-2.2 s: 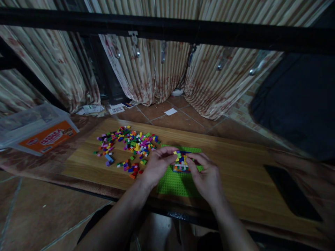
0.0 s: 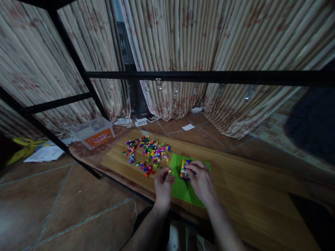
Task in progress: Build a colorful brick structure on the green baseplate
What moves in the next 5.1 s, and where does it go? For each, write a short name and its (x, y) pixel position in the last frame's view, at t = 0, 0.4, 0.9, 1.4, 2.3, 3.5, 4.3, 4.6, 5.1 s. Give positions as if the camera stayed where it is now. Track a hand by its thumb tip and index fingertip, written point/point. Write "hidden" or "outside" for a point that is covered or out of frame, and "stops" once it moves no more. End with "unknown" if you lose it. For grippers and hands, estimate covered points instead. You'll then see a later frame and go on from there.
yellow brick: (170, 172) (175, 173) (176, 174) (177, 175) (176, 171) (180, 178) (183, 180) stops
left hand: (172, 173)/(171, 169) (177, 174)/(176, 171) (178, 176)/(178, 172) (178, 176)/(179, 172) (178, 174)/(176, 169) (181, 179)/(182, 169) (183, 182)/(184, 168) stops
right hand: (188, 169)/(183, 168) (188, 169)/(184, 168) (191, 169)/(188, 166) (188, 166)/(190, 161) (188, 167)/(186, 166) (184, 170)/(181, 168) (186, 167)/(186, 163) stops

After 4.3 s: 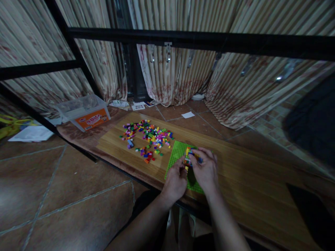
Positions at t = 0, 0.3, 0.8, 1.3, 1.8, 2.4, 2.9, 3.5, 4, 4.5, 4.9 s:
yellow brick: (186, 168) (187, 169) (187, 169) (189, 170) (189, 170) (185, 162) (189, 160) stops
left hand: (186, 170)/(189, 156) (186, 171)/(188, 156) (187, 172)/(189, 158) (187, 173)/(186, 156) (187, 173)/(187, 156) (186, 163)/(186, 160) (185, 163)/(184, 158) (184, 167)/(186, 157) (185, 169)/(187, 157) (185, 170)/(188, 155) (184, 172)/(187, 155)
right hand: (191, 155)/(191, 151) (191, 154)/(192, 149) (190, 155)/(192, 150) (191, 155)/(191, 149) (191, 154)/(191, 149) (190, 163)/(189, 160) (195, 162)/(192, 162) (193, 160)/(190, 162) stops

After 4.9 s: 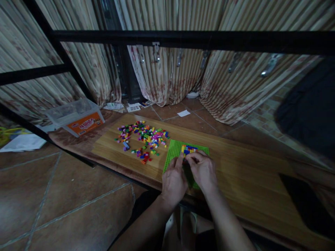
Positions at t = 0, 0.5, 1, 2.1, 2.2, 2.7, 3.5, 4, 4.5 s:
small orange brick: hidden hidden hidden (187, 159) (187, 160) (185, 161) (181, 162) stops
left hand: (181, 171)/(183, 153) (162, 164)/(161, 155) (143, 166)/(141, 161) (193, 163)/(189, 156) (193, 165)/(188, 157) (177, 157)/(177, 154) (181, 161)/(180, 158) (182, 161)/(182, 159) (182, 162)/(183, 160)
right hand: (187, 156)/(185, 161) (192, 154)/(190, 156) (188, 156)/(186, 158) (191, 160)/(189, 161) (191, 162)/(189, 162) (209, 156)/(209, 155) (196, 159)/(195, 159) stops

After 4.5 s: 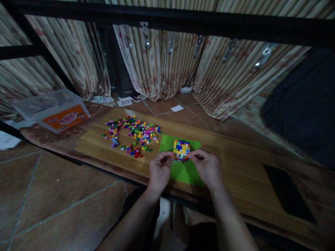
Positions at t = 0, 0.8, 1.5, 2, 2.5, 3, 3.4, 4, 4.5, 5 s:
left hand: (174, 158)/(175, 156) (177, 159)/(178, 156) (184, 156)/(189, 152) (186, 156)/(192, 156) (186, 155)/(190, 156) (184, 158)/(190, 155) (184, 159)/(190, 155) (136, 153)/(139, 150) (145, 149)/(147, 146) (144, 150)/(147, 147)
right hand: (188, 154)/(188, 156) (187, 155)/(186, 155) (194, 149)/(190, 152) (191, 152)/(188, 154) (191, 152)/(188, 154) (190, 152)/(187, 154) (189, 152)/(188, 156) (193, 150)/(192, 154) stops

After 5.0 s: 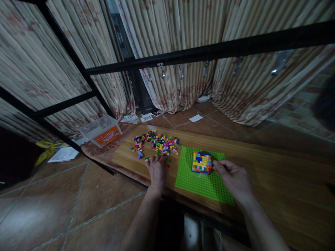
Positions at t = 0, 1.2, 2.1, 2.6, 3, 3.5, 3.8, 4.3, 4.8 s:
left hand: (166, 161)/(168, 158) (202, 173)/(201, 166) (194, 169)/(196, 168) (198, 171)/(202, 166) (200, 173)/(204, 166) stops
right hand: (215, 162)/(213, 167) (215, 163)/(213, 164) (212, 163)/(210, 159) (207, 165)/(201, 162) (207, 165)/(203, 164) (207, 164)/(203, 164) (206, 164)/(202, 164) (206, 165)/(201, 165) (206, 166)/(202, 168)

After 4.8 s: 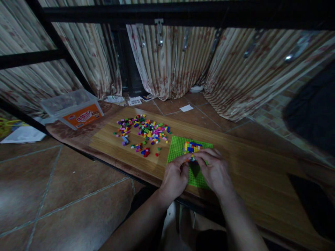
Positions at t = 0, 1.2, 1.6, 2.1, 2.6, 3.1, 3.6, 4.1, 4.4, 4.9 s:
small green brick: hidden (189, 160) (199, 160) (212, 158) (202, 161) (202, 160) (201, 159) hidden hidden hidden
left hand: (188, 164)/(194, 155) (191, 162)/(190, 155) (193, 165)/(192, 159) (185, 159)/(182, 158) (185, 161)/(184, 157) (185, 161)/(183, 157) (187, 161)/(186, 160) (191, 162)/(193, 160) (196, 163)/(200, 160) (198, 160)/(201, 159)
right hand: (196, 156)/(191, 158) (192, 164)/(189, 160) (191, 166)/(188, 165) (214, 161)/(210, 158) (203, 162)/(201, 162) (204, 160)/(201, 161) (204, 161)/(199, 164) (203, 160)/(198, 161) (211, 157)/(207, 155) (207, 159)/(201, 160)

